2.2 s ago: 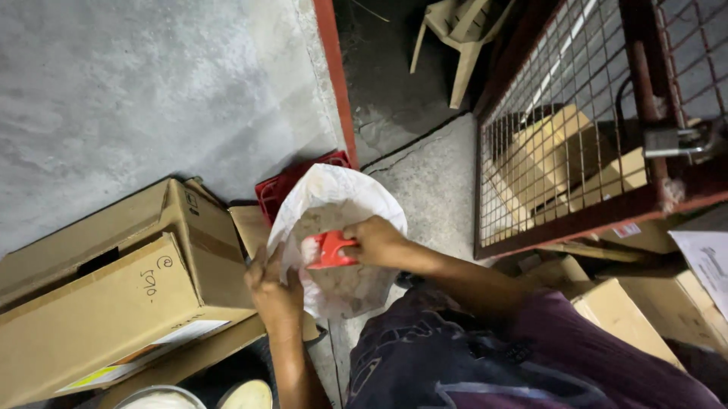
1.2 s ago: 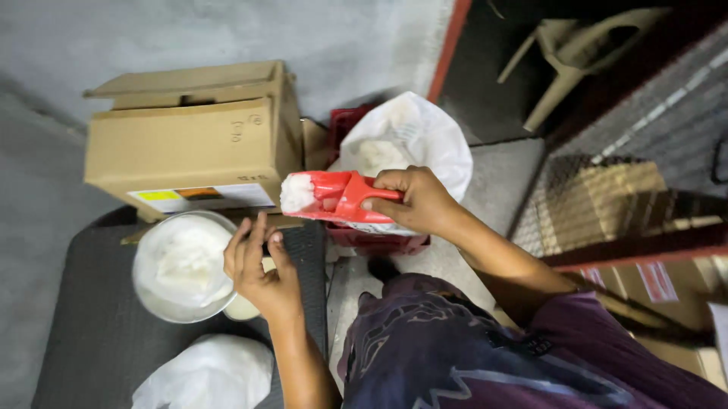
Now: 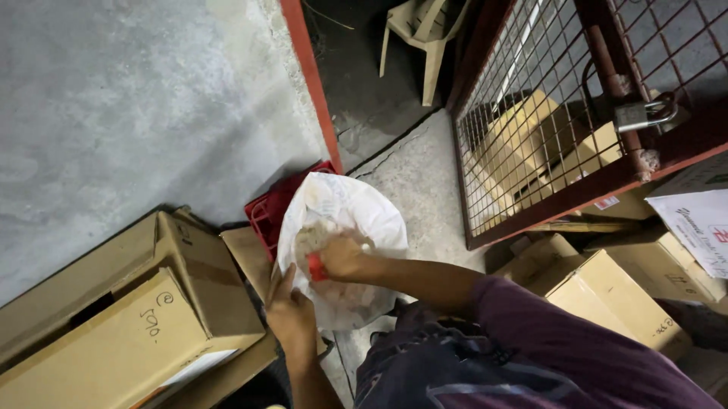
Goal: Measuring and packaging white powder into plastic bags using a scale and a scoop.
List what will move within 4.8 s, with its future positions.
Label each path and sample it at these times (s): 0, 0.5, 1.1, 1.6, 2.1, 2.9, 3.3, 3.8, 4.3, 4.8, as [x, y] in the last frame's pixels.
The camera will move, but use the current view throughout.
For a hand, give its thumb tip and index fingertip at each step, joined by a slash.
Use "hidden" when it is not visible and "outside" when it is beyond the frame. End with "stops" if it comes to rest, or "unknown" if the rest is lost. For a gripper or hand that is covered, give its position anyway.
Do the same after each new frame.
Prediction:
red plastic scoop: [316, 267] [315, 263] [331, 251] [344, 272] [233, 400] outside outside outside outside [228, 397]
left hand: [293, 293]/[292, 265] [291, 282]/[291, 257] [292, 287]/[287, 263] [272, 328]/[250, 310] outside outside outside outside outside outside
right hand: [333, 276]/[339, 272] [326, 264]/[333, 262] [341, 258]/[342, 244] [369, 273]/[374, 266] [263, 379]/[262, 360] outside outside outside outside [276, 380]/[286, 373]

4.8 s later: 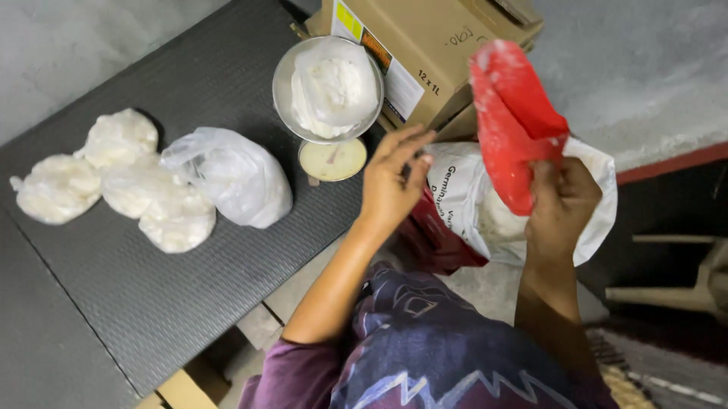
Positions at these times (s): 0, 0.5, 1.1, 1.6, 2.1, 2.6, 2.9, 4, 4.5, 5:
red plastic scoop: [518, 123] [615, 195] [576, 220] [549, 210] [513, 220] [507, 219] [505, 213] [517, 211] [566, 224] [571, 221]
left hand: [427, 159]/[431, 135] [541, 222]/[550, 200] [508, 228]/[515, 205] [496, 232]/[500, 206] [500, 231]/[502, 207] [497, 233]/[497, 213] [499, 237]/[502, 215] [500, 237]/[503, 212] [508, 237]/[507, 207] [501, 229]/[498, 201]
right hand: [543, 161]/[538, 170] [639, 230]/[633, 235] [592, 238]/[604, 236] [555, 222]/[564, 212] [519, 229]/[525, 221] [512, 227]/[525, 223] [508, 221]/[521, 218] [521, 221]/[530, 215] [584, 239]/[593, 233] [604, 240]/[612, 233]

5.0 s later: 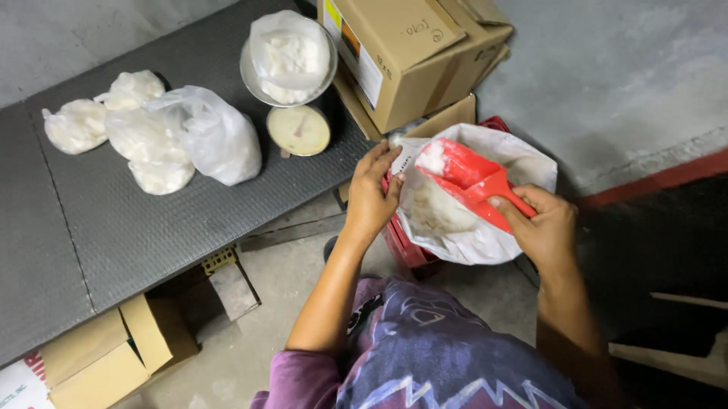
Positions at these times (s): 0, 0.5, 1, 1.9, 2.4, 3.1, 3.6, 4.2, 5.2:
red plastic scoop: [469, 180] [386, 90] [302, 33] [317, 36] [398, 97] [518, 172] [489, 199] [481, 207] [491, 192]
left hand: [401, 177]/[397, 149] [303, 106]/[290, 76] [274, 77]/[263, 50] [254, 59]/[243, 33] [337, 98]/[335, 73] [437, 167]/[440, 147] [437, 193]/[437, 170] [444, 193]/[446, 169] [443, 198]/[442, 175]
right hand: [495, 199]/[507, 195] [411, 105]/[430, 92] [315, 37]/[331, 26] [340, 37]/[357, 40] [429, 103]/[438, 110] [547, 183]/[554, 191] [488, 205]/[499, 200] [481, 218]/[492, 214] [500, 202]/[514, 201]

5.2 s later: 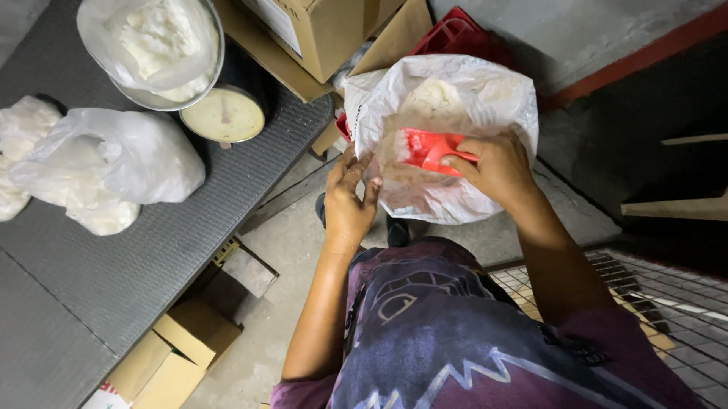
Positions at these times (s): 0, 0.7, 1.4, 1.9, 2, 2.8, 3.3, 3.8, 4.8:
red plastic scoop: [432, 151] [441, 165] [377, 153] [304, 128] [290, 124] [176, 55] [133, 65] [104, 76] [121, 35]
left hand: [380, 179]/[369, 154] [369, 181]/[357, 154] [313, 174]/[296, 145] [244, 162]/[220, 135] [232, 160]/[206, 133] [176, 126]/[132, 99] [168, 122]/[135, 99] [169, 125]/[135, 99] [155, 133]/[115, 107]
right hand: [444, 161]/[461, 154] [463, 175]/[480, 166] [410, 163]/[423, 149] [337, 134]/[349, 118] [323, 127]/[334, 111] [196, 59]/[209, 30] [158, 87]/[155, 56] [147, 102]/[153, 91] [158, 67]/[157, 40]

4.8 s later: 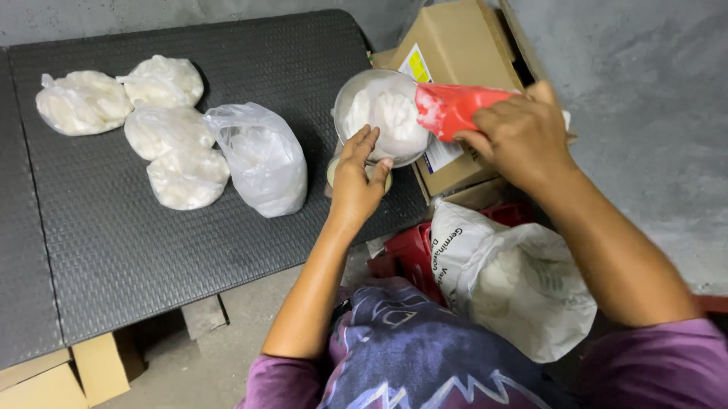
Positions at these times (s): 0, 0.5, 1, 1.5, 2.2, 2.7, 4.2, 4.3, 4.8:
red plastic scoop: [457, 110] [509, 182] [568, 247] [597, 294] [533, 270] [522, 275] [510, 274] [510, 274] [552, 291]
left hand: [388, 163]/[376, 129] [455, 194]/[453, 159] [523, 249]/[525, 215] [524, 277]/[533, 247] [511, 293]/[518, 266] [512, 294]/[519, 269] [518, 293]/[521, 268] [516, 294]/[519, 268] [516, 289]/[519, 260]
right hand: [460, 140]/[481, 129] [525, 203]/[542, 201] [588, 266]/[598, 270] [622, 315]/[621, 317] [530, 285]/[542, 281] [523, 289]/[533, 283] [509, 287]/[521, 288] [510, 286]/[521, 286] [560, 306]/[569, 304]

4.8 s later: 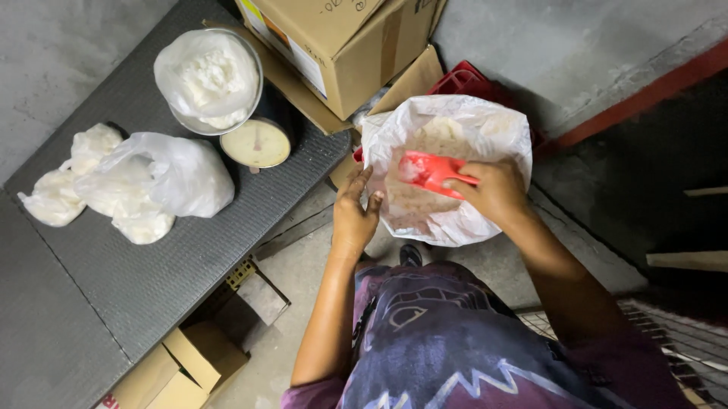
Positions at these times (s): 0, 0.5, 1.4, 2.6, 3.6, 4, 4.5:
red plastic scoop: [435, 174] [432, 169] [224, 83] [173, 70] [323, 100] [406, 131] [466, 164]
left hand: [382, 194]/[369, 167] [360, 186]/[348, 157] [199, 142]/[157, 116] [192, 125]/[173, 104] [276, 151]/[247, 120] [356, 162]/[335, 128] [386, 193]/[380, 166]
right hand: [445, 185]/[462, 176] [463, 181]/[474, 172] [244, 94]/[262, 78] [192, 97]/[191, 73] [349, 101]/[361, 108] [436, 138]/[442, 142] [489, 172]/[503, 170]

